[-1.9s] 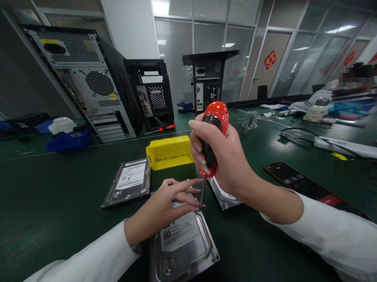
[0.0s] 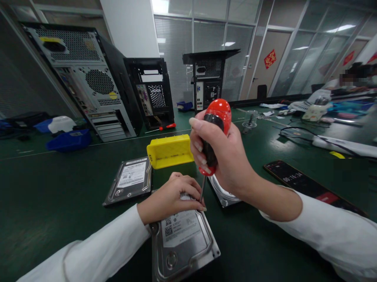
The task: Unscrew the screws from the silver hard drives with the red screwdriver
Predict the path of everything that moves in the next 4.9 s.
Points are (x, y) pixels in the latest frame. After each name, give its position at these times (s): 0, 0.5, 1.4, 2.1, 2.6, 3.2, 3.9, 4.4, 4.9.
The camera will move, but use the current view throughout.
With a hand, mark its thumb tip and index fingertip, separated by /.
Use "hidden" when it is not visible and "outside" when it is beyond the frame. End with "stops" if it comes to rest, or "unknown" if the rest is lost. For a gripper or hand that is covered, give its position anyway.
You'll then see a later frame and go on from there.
red and black screwdriver: (212, 149) (210, 148) (205, 150) (194, 149) (194, 146) (200, 148) (197, 145) (194, 146) (200, 144)
left hand: (206, 213)/(206, 211) (208, 215)/(203, 209) (204, 213)/(201, 209) (202, 212)/(205, 207) (186, 195)/(195, 185) (199, 249)/(186, 179) (196, 217)/(202, 205) (195, 213)/(204, 207) (194, 218)/(202, 199)
right hand: (187, 119)/(201, 133) (189, 118)/(202, 129) (180, 121)/(195, 135) (181, 124)/(183, 119) (190, 107)/(182, 117) (190, 106)/(181, 113) (187, 106)/(180, 113) (195, 114)/(173, 114) (201, 101)/(180, 116)

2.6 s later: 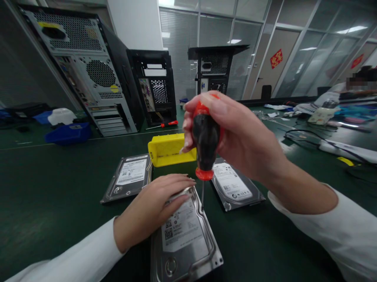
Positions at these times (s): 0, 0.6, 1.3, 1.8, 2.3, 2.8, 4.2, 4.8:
red and black screwdriver: (206, 147) (215, 149) (210, 146) (207, 147) (215, 145) (218, 146) (198, 119) (198, 119)
left hand: (188, 197)/(198, 187) (201, 257)/(188, 179) (198, 220)/(205, 208) (198, 217)/(207, 210) (196, 222)/(205, 202) (188, 262)/(183, 183) (193, 267)/(187, 182) (202, 261)/(191, 180)
right hand: (205, 100)/(194, 112) (206, 99)/(193, 108) (202, 99)/(192, 108) (210, 110)/(184, 108) (218, 94)/(192, 110) (222, 92)/(204, 110) (201, 116)/(200, 102) (219, 115)/(204, 105)

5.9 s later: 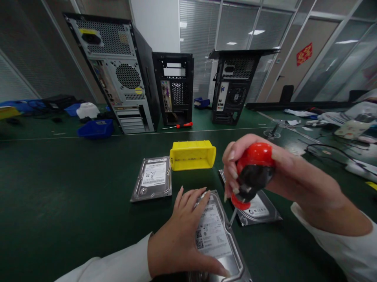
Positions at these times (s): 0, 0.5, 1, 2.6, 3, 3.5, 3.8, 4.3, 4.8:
red and black screwdriver: (250, 181) (253, 181) (262, 187) (259, 188) (272, 186) (272, 187) (272, 187) (265, 188) (259, 186)
right hand: (275, 149)/(237, 161) (284, 152)/(244, 160) (294, 166)/(255, 174) (297, 162)/(248, 169) (267, 195)/(264, 167) unknown

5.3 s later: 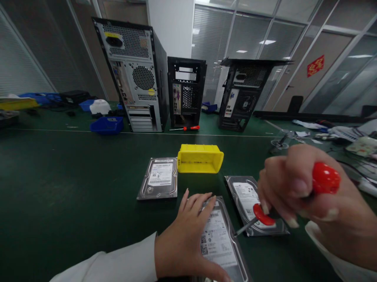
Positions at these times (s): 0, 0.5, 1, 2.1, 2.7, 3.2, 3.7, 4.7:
red and black screwdriver: (289, 197) (290, 194) (287, 190) (291, 192) (290, 205) (291, 205) (294, 203) (284, 213)
right hand: (314, 213)/(305, 194) (317, 209)/(298, 173) (304, 193)/(303, 175) (346, 187)/(295, 177) (356, 195)/(284, 197) (359, 185)/(282, 196) unknown

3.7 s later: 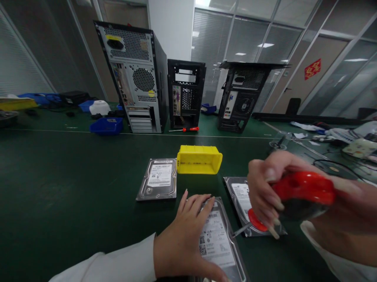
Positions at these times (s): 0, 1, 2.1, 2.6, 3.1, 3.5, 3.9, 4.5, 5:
red and black screwdriver: (286, 202) (277, 211) (278, 204) (280, 207) (279, 202) (278, 197) (283, 195) (272, 199) (267, 197)

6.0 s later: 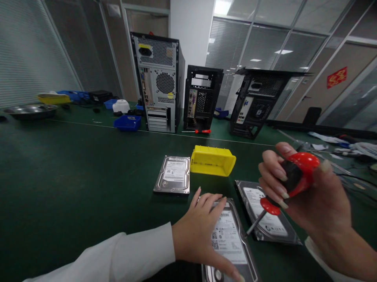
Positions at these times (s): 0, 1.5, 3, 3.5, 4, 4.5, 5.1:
red and black screwdriver: (286, 184) (283, 183) (292, 189) (292, 187) (286, 182) (287, 184) (282, 183)
right hand: (325, 164)/(291, 160) (316, 148)/(278, 164) (352, 153)/(294, 172) (340, 152)/(292, 170) (323, 157)/(290, 165) (322, 155)/(287, 166) (346, 151)/(281, 152)

